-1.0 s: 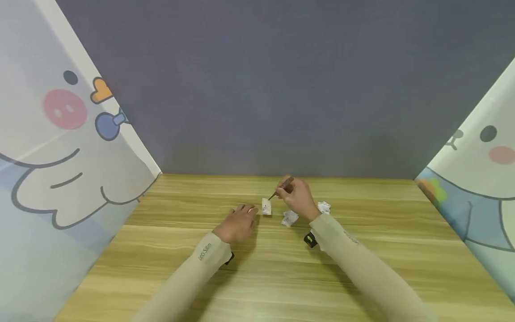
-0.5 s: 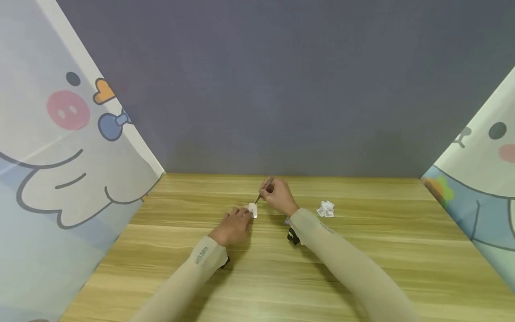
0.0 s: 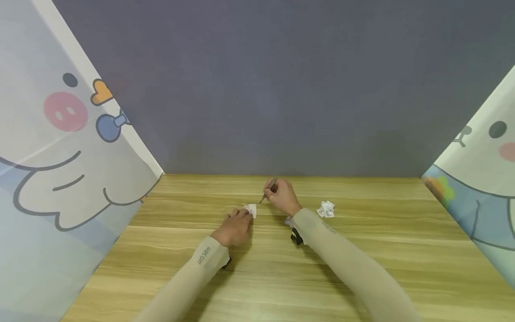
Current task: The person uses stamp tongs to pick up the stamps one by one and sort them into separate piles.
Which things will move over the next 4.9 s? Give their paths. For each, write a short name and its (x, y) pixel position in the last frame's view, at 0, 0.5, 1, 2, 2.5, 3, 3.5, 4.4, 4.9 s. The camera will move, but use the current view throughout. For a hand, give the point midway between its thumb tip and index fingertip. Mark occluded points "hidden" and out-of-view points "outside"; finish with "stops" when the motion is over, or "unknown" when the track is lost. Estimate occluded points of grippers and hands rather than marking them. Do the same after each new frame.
metal stamp tongs: (267, 192) (296, 192) (306, 199) (303, 192) (280, 188) (262, 192) (273, 189) (308, 200) (307, 199)
cream postage stamp: hidden (293, 216) (293, 216) (288, 212) (264, 208) (252, 211) stops
left hand: (251, 225) (267, 227) (288, 234) (283, 232) (256, 225) (250, 227) (252, 226) (289, 236) (288, 235)
right hand: (264, 193) (291, 195) (303, 202) (301, 196) (276, 193) (258, 195) (270, 193) (305, 204) (303, 203)

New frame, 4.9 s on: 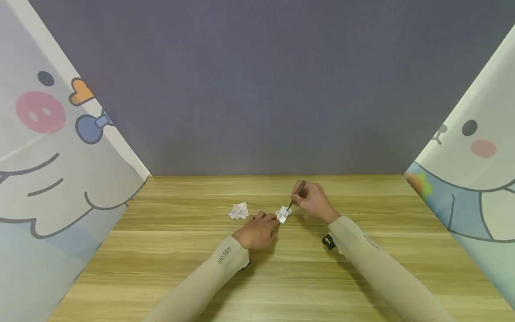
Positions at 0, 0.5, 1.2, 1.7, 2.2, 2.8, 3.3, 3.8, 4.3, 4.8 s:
metal stamp tongs: (296, 195) (300, 188) (328, 189) (331, 187) (318, 189) (303, 196) (300, 195) (294, 189) (299, 187) (327, 189)
white printed postage stamp: (283, 214) (285, 207) (316, 207) (316, 206) (316, 206) hidden hidden hidden hidden hidden
white printed postage stamp: hidden (282, 213) (282, 213) (282, 213) (282, 213) (282, 213) (285, 212) (278, 206) (282, 203) (313, 207)
left hand: (278, 233) (275, 230) (310, 224) (312, 225) (298, 223) (280, 227) (281, 229) (263, 223) (262, 221) (299, 221)
right hand: (293, 199) (297, 192) (326, 191) (330, 188) (317, 191) (300, 199) (297, 199) (292, 192) (297, 189) (325, 191)

